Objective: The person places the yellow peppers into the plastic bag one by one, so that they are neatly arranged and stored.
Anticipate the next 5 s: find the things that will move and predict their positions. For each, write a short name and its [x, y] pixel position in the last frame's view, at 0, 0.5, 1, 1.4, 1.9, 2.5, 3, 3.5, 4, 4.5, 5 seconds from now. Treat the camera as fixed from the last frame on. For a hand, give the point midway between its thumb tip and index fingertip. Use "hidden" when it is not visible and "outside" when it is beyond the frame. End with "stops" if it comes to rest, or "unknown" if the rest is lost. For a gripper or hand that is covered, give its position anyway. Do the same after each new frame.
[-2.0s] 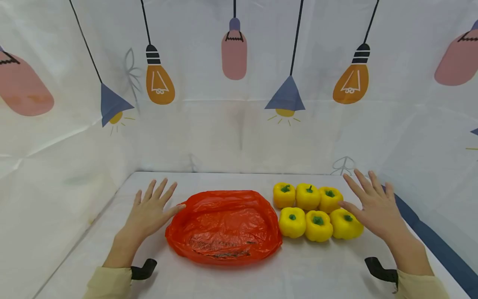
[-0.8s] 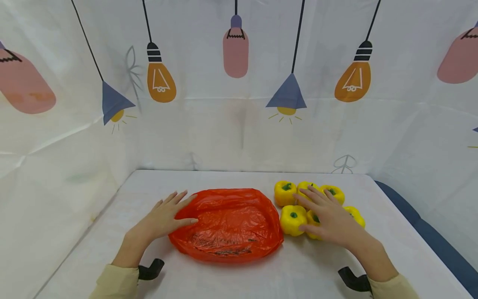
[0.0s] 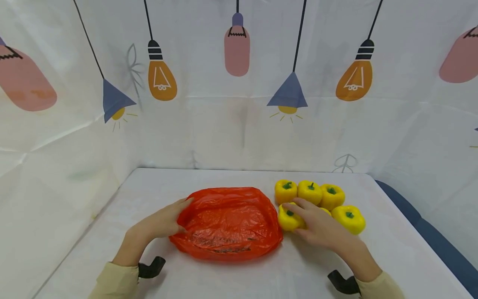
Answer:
yellow bell pepper: [291, 217] [287, 207] [265, 206] [243, 208] [221, 205] stops
left hand: [189, 216] [187, 213] [189, 210] [192, 210] stops
right hand: [291, 222] [288, 212] [265, 212] [243, 211] [219, 208] [219, 205] [218, 204] [230, 206] [246, 209] [273, 211] [297, 214]

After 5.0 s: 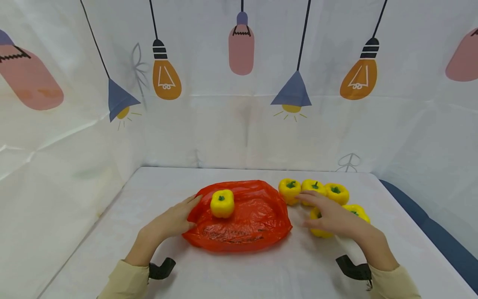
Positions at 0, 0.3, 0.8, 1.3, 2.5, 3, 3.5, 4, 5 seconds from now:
yellow bell pepper: [321, 223] [321, 223] [322, 222] [319, 223] [295, 205] [269, 204] [254, 202] [248, 202] [246, 204]
right hand: [300, 213] [310, 216] [316, 222] [316, 224] [295, 205] [267, 205] [253, 202] [244, 203] [250, 203]

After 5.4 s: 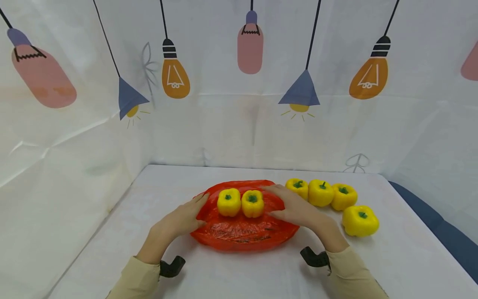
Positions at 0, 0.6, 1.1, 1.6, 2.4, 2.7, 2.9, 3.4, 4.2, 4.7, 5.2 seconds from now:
yellow bell pepper: [361, 221] [361, 221] [361, 221] [361, 221] [357, 223] [350, 223] [342, 219] [318, 208] [280, 200] [275, 203] [275, 204]
right hand: [266, 203] [286, 207] [312, 214] [345, 214] [354, 221] [347, 221] [338, 219] [316, 207] [279, 198] [273, 202] [273, 202]

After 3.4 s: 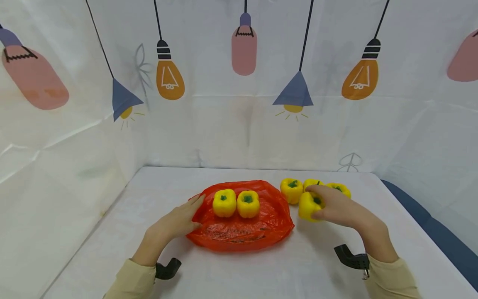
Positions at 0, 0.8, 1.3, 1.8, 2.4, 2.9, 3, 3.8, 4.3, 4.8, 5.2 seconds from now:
yellow bell pepper: [311, 207] [274, 199] [269, 202] stops
yellow bell pepper: [291, 191] [291, 191] [291, 191] [291, 191] [291, 191] [291, 191] [291, 191] [289, 189] [289, 189] [289, 186] [292, 181]
right hand: [311, 206] [274, 198] [269, 202] [268, 202] [278, 201] [289, 196] [290, 195] [288, 191] [290, 192] [288, 189] [292, 180]

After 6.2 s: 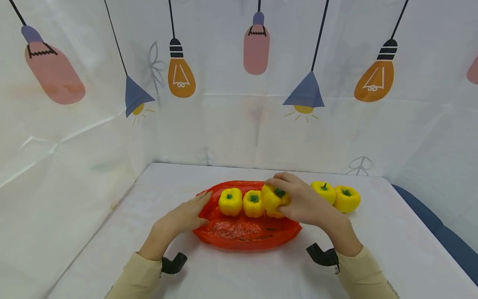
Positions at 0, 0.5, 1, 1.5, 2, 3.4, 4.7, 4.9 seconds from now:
yellow bell pepper: [275, 196] [244, 220] [231, 227] [227, 223] stops
right hand: [272, 199] [241, 222] [228, 230] [226, 232] [224, 232] [296, 184] [318, 192] [319, 194]

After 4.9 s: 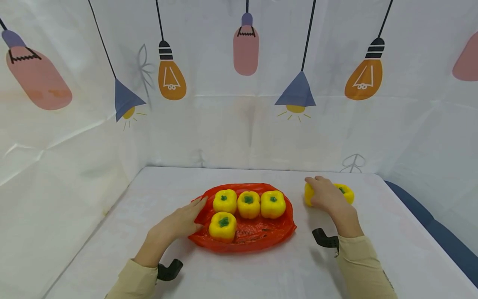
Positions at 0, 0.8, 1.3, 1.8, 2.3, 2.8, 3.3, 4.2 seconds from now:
yellow bell pepper: [311, 194] [310, 196] [305, 188] [299, 193] [272, 209] [253, 224] stops
right hand: [312, 193] [311, 193] [306, 188] [298, 192] [269, 210] [251, 223] [246, 229] [251, 225]

